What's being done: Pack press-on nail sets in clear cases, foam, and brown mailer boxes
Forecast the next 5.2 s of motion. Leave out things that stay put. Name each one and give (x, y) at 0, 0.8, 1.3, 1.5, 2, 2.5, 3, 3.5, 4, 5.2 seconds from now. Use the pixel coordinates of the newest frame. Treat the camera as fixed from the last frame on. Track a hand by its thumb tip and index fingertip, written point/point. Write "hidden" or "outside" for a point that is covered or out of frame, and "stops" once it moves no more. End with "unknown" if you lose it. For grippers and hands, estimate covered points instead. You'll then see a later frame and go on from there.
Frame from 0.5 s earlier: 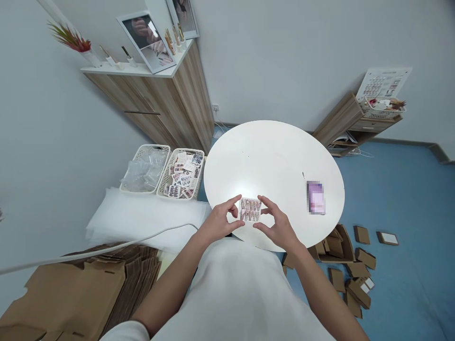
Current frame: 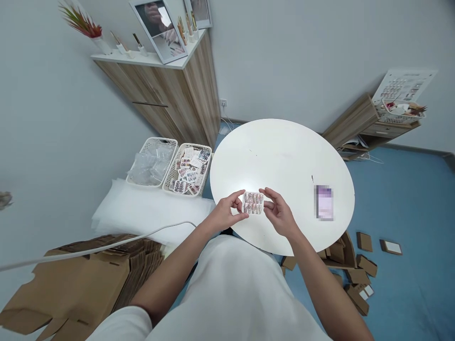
press-on nail card: (253, 203) (246, 193) (227, 175) stops
left hand: (248, 215)/(247, 191) (237, 197)/(239, 195) (227, 184)/(231, 186) (224, 182)/(224, 172) (221, 178)/(223, 168) (219, 177)/(221, 169) (219, 177)/(221, 168) (215, 184)/(217, 177) (214, 205)/(215, 195) (128, 179)/(141, 179)
right hand: (266, 208)/(266, 189) (252, 187)/(247, 187) (230, 172)/(231, 171) (229, 168)/(230, 167) (229, 172)/(229, 169) (229, 179)/(228, 169) (228, 179)/(229, 168) (233, 189)/(235, 177) (234, 216)/(227, 203) (163, 185)/(161, 177)

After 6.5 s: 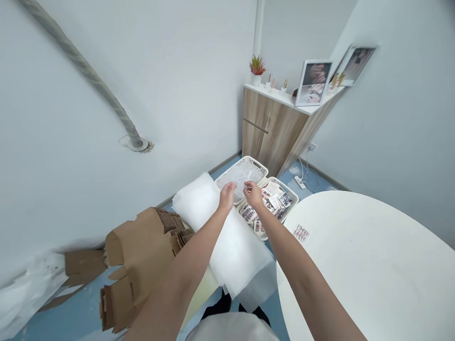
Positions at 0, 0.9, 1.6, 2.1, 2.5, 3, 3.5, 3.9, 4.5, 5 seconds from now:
clear hinged plastic case: (240, 190) (312, 311) outside outside outside outside outside outside outside outside
left hand: (233, 183)/(233, 182) (301, 305)/(299, 292) outside outside outside outside outside outside outside outside
right hand: (246, 190)/(245, 185) outside/(344, 314) outside outside outside outside outside outside outside outside

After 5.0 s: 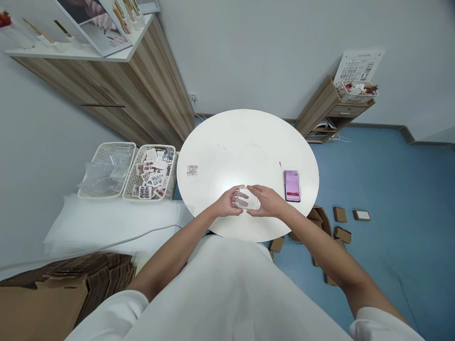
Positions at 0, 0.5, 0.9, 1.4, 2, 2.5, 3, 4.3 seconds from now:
clear hinged plastic case: (248, 199) (251, 201) (250, 200) (247, 200) (244, 192) (250, 189) (248, 195) (248, 195)
left hand: (246, 215)/(247, 188) (250, 215)/(249, 188) (251, 213)/(249, 187) (251, 212)/(249, 188) (249, 201)/(245, 181) (248, 211)/(237, 173) (248, 208)/(245, 181) (241, 201)/(240, 195)
right hand: (249, 214)/(244, 192) (251, 213)/(247, 193) (251, 211)/(247, 191) (250, 209)/(248, 191) (250, 204)/(248, 187) (257, 202)/(257, 184) (251, 207)/(245, 187) (261, 183)/(254, 187)

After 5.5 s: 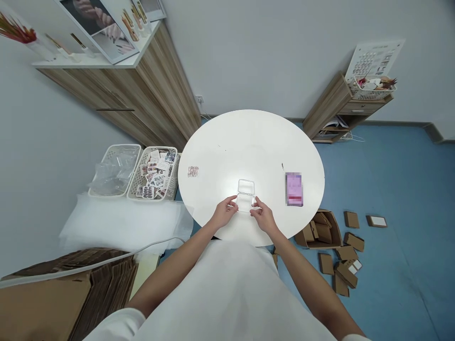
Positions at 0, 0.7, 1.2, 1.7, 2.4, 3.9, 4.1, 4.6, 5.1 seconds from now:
press-on nail card: (193, 171) (193, 171) (193, 171) (193, 171) (193, 172) (236, 202) (245, 210) (246, 203) (246, 203)
left hand: (238, 207)/(237, 197) (240, 213)/(242, 204) (240, 212)/(241, 203) (214, 199)/(211, 186) (188, 177)/(189, 168) (229, 209)/(232, 193) (239, 217)/(241, 203) (241, 211)/(243, 198) (240, 211)/(243, 198)
right hand: (252, 210)/(253, 197) (253, 215)/(253, 200) (254, 212)/(252, 199) (240, 199)/(244, 183) (198, 179)/(200, 168) (241, 211)/(243, 195) (250, 218)/(251, 203) (251, 212)/(252, 198) (251, 212)/(252, 198)

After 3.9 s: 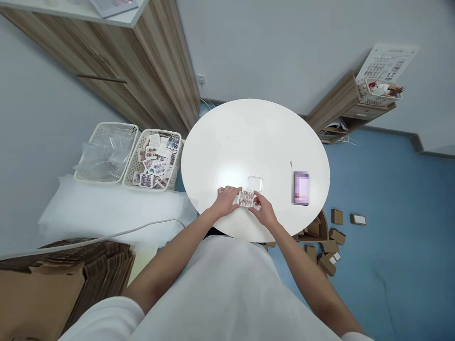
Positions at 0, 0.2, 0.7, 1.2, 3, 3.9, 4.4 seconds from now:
press-on nail card: (246, 199) (254, 207) (254, 200) (254, 199) (254, 203) (266, 210) (274, 209)
clear hinged plastic case: (254, 189) (254, 189) (254, 189) (254, 189) (254, 195) (264, 201) (272, 198)
left hand: (238, 205)/(242, 189) (247, 214)/(249, 199) (248, 208)/(250, 194) (247, 207)/(250, 194) unknown
right hand: (250, 208)/(253, 191) (258, 215)/(259, 200) (258, 209)/(259, 194) (257, 208)/(259, 194) (261, 207)/(262, 195) (279, 195)/(274, 191) (287, 195)/(282, 186)

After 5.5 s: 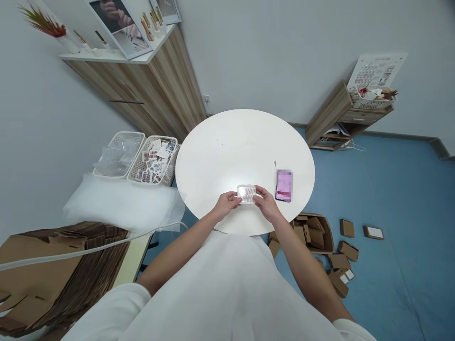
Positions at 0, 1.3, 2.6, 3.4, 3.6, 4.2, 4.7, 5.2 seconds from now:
press-on nail card: (247, 195) (245, 194) (193, 177) (189, 167) stops
clear hinged plastic case: (247, 194) (245, 194) (193, 177) (189, 167) stops
white foam sheet: (124, 203) (124, 203) (124, 203) (124, 203) (124, 203) (124, 203) (133, 203) (134, 203)
left hand: (242, 199)/(241, 194) (239, 201)/(239, 194) (190, 187)/(192, 170) (187, 176)/(186, 166) (187, 177)/(183, 165) (173, 208)/(173, 200) (158, 226)/(154, 221) (138, 229)/(145, 226)
right hand: (254, 196)/(255, 186) (250, 208)/(254, 189) (200, 187)/(199, 176) (195, 175)/(196, 164) (193, 178)/(195, 165) (193, 199)/(192, 190) (175, 219)/(171, 215) (165, 222)/(165, 215)

